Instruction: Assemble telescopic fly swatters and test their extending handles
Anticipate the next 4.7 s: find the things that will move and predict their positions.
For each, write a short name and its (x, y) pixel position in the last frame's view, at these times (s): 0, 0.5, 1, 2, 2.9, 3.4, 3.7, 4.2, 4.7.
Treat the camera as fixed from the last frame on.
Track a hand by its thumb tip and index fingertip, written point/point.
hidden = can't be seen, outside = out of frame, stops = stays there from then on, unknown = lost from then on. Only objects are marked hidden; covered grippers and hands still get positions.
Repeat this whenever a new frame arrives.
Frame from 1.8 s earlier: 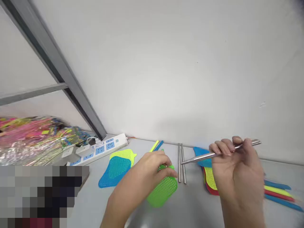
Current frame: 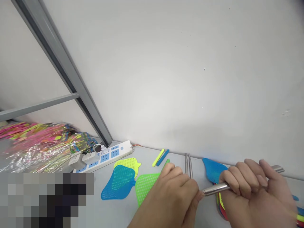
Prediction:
green mesh swatter head: (152, 193) (167, 175) (171, 181) (168, 181) (163, 194) (181, 197) (185, 197) (181, 192) (180, 185)
telescopic metal rod: (243, 181) (242, 180) (252, 183) (248, 184) (268, 199) (290, 203) (289, 201) (270, 190) (269, 191)
left hand: (198, 194)/(196, 208) (161, 154)/(163, 151) (176, 166)/(168, 172) (170, 161)/(166, 159) (176, 187)/(178, 168) (194, 181)/(192, 170) (198, 181)/(194, 174) (188, 177)/(188, 167) (190, 182)/(177, 169)
right hand: (261, 164)/(265, 187) (262, 167)/(271, 191) (278, 169)/(281, 197) (275, 171)/(275, 196) outside outside outside outside (283, 171)/(287, 195)

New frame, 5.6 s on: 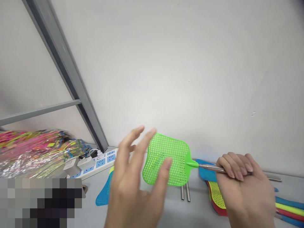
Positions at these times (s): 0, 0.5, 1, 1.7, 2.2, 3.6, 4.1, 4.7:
green mesh swatter head: (167, 161) (168, 165) (171, 169) (166, 164) (152, 185) (148, 217) (132, 190) (89, 190)
telescopic metal rod: (239, 172) (239, 172) (248, 180) (241, 179) (233, 177) (276, 203) (226, 181) (169, 158)
green handle grip: hidden hidden hidden hidden (167, 164) hidden hidden (160, 176)
left hand: (165, 156)/(157, 129) (181, 188)/(169, 141) (188, 177)/(165, 144) (184, 172)/(167, 142) (187, 186)/(193, 198) (202, 217)/outside (175, 188)/(190, 191) (151, 167)/(159, 157)
right hand: (245, 156)/(253, 172) (238, 155)/(249, 169) (248, 160)/(257, 176) (237, 159)/(247, 175) (228, 156)/(237, 172) (277, 170)/(296, 213) (248, 160)/(216, 162) (164, 167)/(167, 160)

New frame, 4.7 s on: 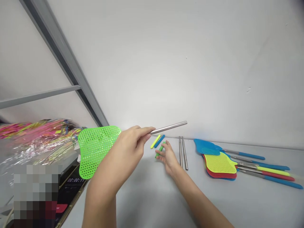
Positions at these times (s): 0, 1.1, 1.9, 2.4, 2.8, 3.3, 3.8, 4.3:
green mesh swatter head: (98, 150) (95, 151) (90, 152) (96, 150) (87, 152) (85, 152) (88, 153) (80, 157)
telescopic metal rod: (166, 128) (165, 128) (156, 127) (159, 130) (153, 128) (153, 127) (157, 131) (153, 133)
green handle grip: (160, 150) (168, 150) (168, 150) (168, 150) (168, 150) (168, 150) (167, 151) (183, 126)
left hand: (150, 135)/(157, 129) (149, 135)/(154, 131) (139, 133)/(148, 132) (144, 134)/(151, 136) (137, 134)/(146, 135) (135, 134)/(144, 134) (139, 136)/(148, 136) (141, 135)/(140, 145)

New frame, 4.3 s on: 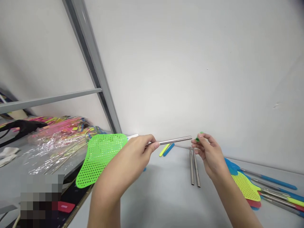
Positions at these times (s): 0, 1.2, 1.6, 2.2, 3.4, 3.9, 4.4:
green mesh swatter head: (102, 158) (121, 154) (138, 155) (175, 182) (174, 182) (170, 204) (167, 214)
telescopic metal rod: (171, 141) (187, 147) (201, 152) (232, 185) (226, 200) (228, 218) outside
green handle grip: (199, 137) (213, 146) (236, 152) (278, 190) (261, 212) (258, 227) outside
left hand: (159, 142)/(156, 153) (174, 146)/(169, 156) (189, 150)/(181, 161) (217, 184)/(214, 190) (219, 201)/(218, 195) (221, 216)/(222, 217) (218, 227)/outside
right hand: (199, 134)/(201, 137) (210, 142)/(206, 143) (226, 147)/(220, 148) (264, 184)/(248, 180) (285, 204)/(259, 191) (268, 210)/outside (265, 219)/outside

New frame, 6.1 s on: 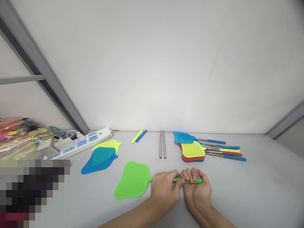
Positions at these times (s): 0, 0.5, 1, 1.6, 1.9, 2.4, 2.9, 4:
green mesh swatter head: (133, 180) (135, 184) (134, 168) (145, 148) (145, 154) (147, 156) (146, 151) (145, 158)
telescopic metal rod: (174, 181) (175, 178) (175, 170) (179, 159) (181, 162) (184, 161) (179, 161) (181, 164)
green handle grip: (189, 181) (189, 176) (191, 171) (198, 167) (200, 167) (201, 165) (196, 166) (198, 167)
left hand: (181, 180)/(180, 182) (182, 177)/(178, 176) (179, 174)/(178, 168) (152, 156)/(162, 159) (153, 155)/(161, 162) (159, 157)/(164, 166) (164, 154)/(167, 167) (165, 156)/(164, 168)
right hand: (198, 169)/(198, 181) (196, 164)/(196, 174) (186, 162)/(183, 166) (191, 157)/(184, 158) (189, 157)/(186, 161) (178, 155)/(176, 163) (170, 155)/(167, 163) (167, 157)/(170, 167)

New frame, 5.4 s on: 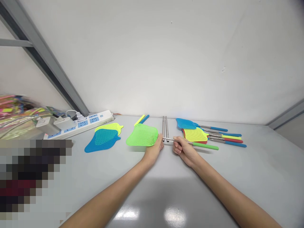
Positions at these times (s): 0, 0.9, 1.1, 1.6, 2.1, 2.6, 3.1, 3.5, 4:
green mesh swatter head: (143, 136) (140, 134) (139, 133) (129, 131) (137, 131) (140, 134) (136, 131) (138, 139) (142, 141)
telescopic metal rod: (184, 141) (183, 141) (183, 140) (188, 137) (182, 142) (181, 143) (182, 144) (181, 146) (183, 148)
green handle grip: (205, 146) (206, 146) (206, 146) (212, 148) (210, 149) (209, 150) (211, 151) (207, 152) (205, 152)
right hand: (174, 137)/(178, 146) (175, 137)/(180, 144) (175, 136)/(180, 144) (183, 133)/(188, 141) (178, 138)/(182, 148) (178, 138)/(181, 150) (177, 139)/(179, 152) (175, 141)/(179, 154) (175, 141)/(179, 155)

